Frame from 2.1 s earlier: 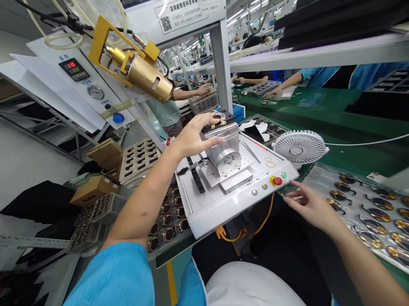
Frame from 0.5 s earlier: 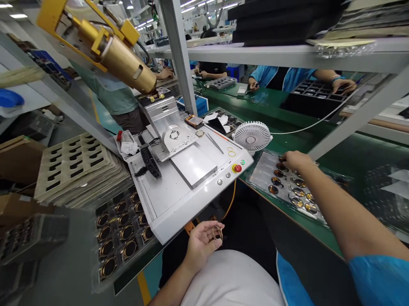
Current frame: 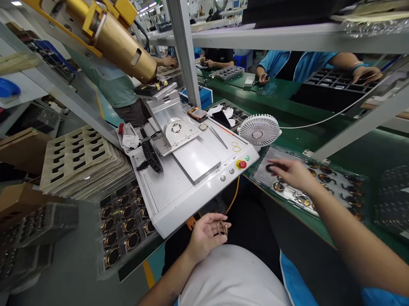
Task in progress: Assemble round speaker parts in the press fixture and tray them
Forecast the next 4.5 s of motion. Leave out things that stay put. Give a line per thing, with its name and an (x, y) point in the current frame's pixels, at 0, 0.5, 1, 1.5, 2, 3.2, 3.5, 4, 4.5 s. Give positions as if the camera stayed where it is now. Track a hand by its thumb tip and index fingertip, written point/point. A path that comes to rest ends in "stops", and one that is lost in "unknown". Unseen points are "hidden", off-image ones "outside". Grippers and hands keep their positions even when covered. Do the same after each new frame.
gold ring housing: (222, 229) (229, 241) (213, 231) (217, 240) (222, 238) (211, 230) (212, 231) (212, 229) (200, 217)
black disc with flex cable: (271, 167) (232, 208) (216, 203) (212, 209) (219, 205) (211, 229) (212, 230) (212, 228) (201, 216)
left hand: (228, 239)/(223, 218) (233, 266)/(229, 211) (214, 242)/(214, 205) (225, 252)/(205, 210) (232, 260)/(218, 215) (215, 246)/(204, 217) (215, 246)/(205, 218) (217, 244)/(206, 220) (201, 225)/(195, 207)
right hand: (267, 166)/(266, 165) (236, 204)/(229, 205) (216, 172)/(224, 175) (213, 200)/(216, 198) (216, 206)/(217, 204) (208, 233)/(219, 223) (211, 233)/(219, 221) (205, 232)/(221, 231) (198, 199)/(210, 197)

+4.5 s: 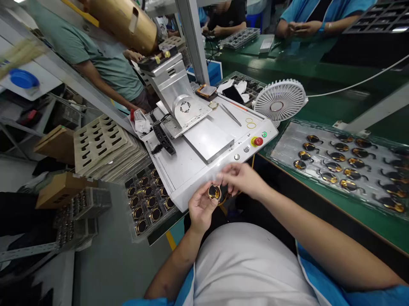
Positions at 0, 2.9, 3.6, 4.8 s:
gold ring housing: (160, 57) (160, 57) (175, 15) (265, 154)
gold ring housing: hidden (137, 183) (177, 65) (178, 68)
left hand: (216, 200)/(209, 184) (141, 179)/(139, 187) (181, 52)/(166, 73) (224, 192)/(229, 187)

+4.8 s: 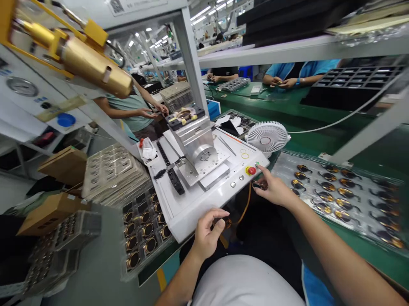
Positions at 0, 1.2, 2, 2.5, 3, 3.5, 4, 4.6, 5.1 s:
gold ring housing: (259, 183) (232, 232) (242, 245) (226, 235) (236, 242) (238, 245) (223, 231) stops
black disc with flex cable: hidden (304, 164) (239, 214) (227, 208) (223, 213) (233, 208) (233, 220) (224, 231) (224, 231)
left hand: (222, 221)/(226, 215) (237, 240)/(232, 223) (245, 263)/(237, 218) (225, 249)/(226, 209) (243, 256)/(223, 210) (247, 265)/(234, 222) (229, 245)/(221, 218) (230, 251)/(218, 220) (230, 249)/(217, 220)
right hand: (254, 189)/(254, 168) (299, 164)/(301, 169) (238, 215)/(243, 220) (223, 171)/(233, 175) (221, 206)/(223, 202) (228, 214)/(230, 210) (227, 221)/(236, 223) (224, 235)/(231, 225) (217, 234)/(231, 222)

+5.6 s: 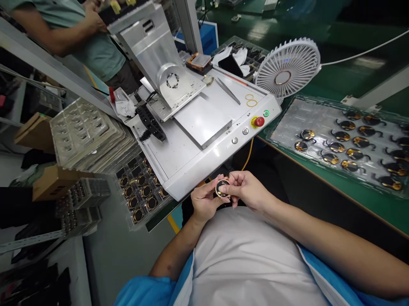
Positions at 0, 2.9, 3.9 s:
gold ring housing: hidden outside (259, 26)
gold ring housing: hidden (130, 157) (142, 5)
left hand: (229, 199)/(217, 179) (137, 155)/(135, 164) (177, 10)/(160, 26)
right hand: (214, 190)/(230, 189) (246, 91)/(249, 89) (259, 46)/(262, 35)

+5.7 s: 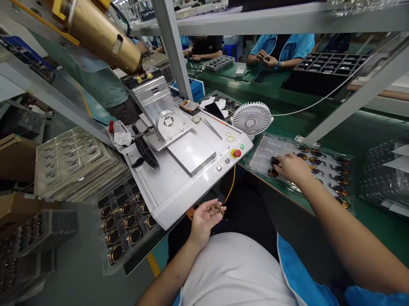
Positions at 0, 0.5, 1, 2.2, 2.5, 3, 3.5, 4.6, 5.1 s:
gold ring housing: (217, 209) (219, 210) (218, 216) (201, 212) (200, 218) (223, 223) (219, 219) (209, 214) (208, 213)
black disc with flex cable: (275, 162) (258, 168) (218, 186) (204, 187) (198, 187) (214, 187) (219, 194) (209, 213) (208, 214)
left hand: (221, 216)/(217, 202) (226, 220)/(220, 200) (223, 232)/(216, 190) (202, 223)/(203, 189) (205, 232)/(197, 189) (233, 236)/(219, 197) (227, 233)/(221, 202) (214, 227)/(203, 204) (213, 227)/(200, 204)
right hand: (275, 165)/(273, 164) (259, 167)/(254, 167) (220, 185)/(220, 184) (208, 184)/(212, 187) (210, 149)/(218, 149) (210, 191)/(208, 189) (212, 203)/(216, 196) (207, 216)/(216, 206) (202, 217)/(214, 206)

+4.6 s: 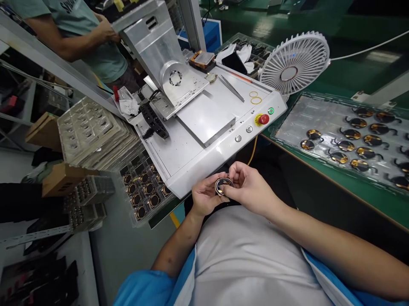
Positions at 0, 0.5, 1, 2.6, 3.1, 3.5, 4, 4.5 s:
gold ring housing: (224, 187) (223, 186) (221, 184) (205, 187) hidden hidden hidden hidden
gold ring housing: hidden hidden hidden outside outside outside (159, 1) outside
gold ring housing: hidden hidden hidden hidden hidden (137, 164) (96, 82) outside
black disc with flex cable: (224, 186) (223, 186) (221, 183) (204, 186) hidden hidden hidden hidden
left hand: (229, 200)/(217, 176) (228, 199)/(214, 177) (228, 194)/(215, 176) (209, 188)/(203, 177) (161, 172)/(158, 173) (142, 167)/(139, 172) (117, 99)/(86, 69) outside/(158, 22)
right hand: (222, 189)/(232, 179) (216, 189)/(229, 179) (213, 187)/(227, 183) (281, 156)/(291, 162) unknown

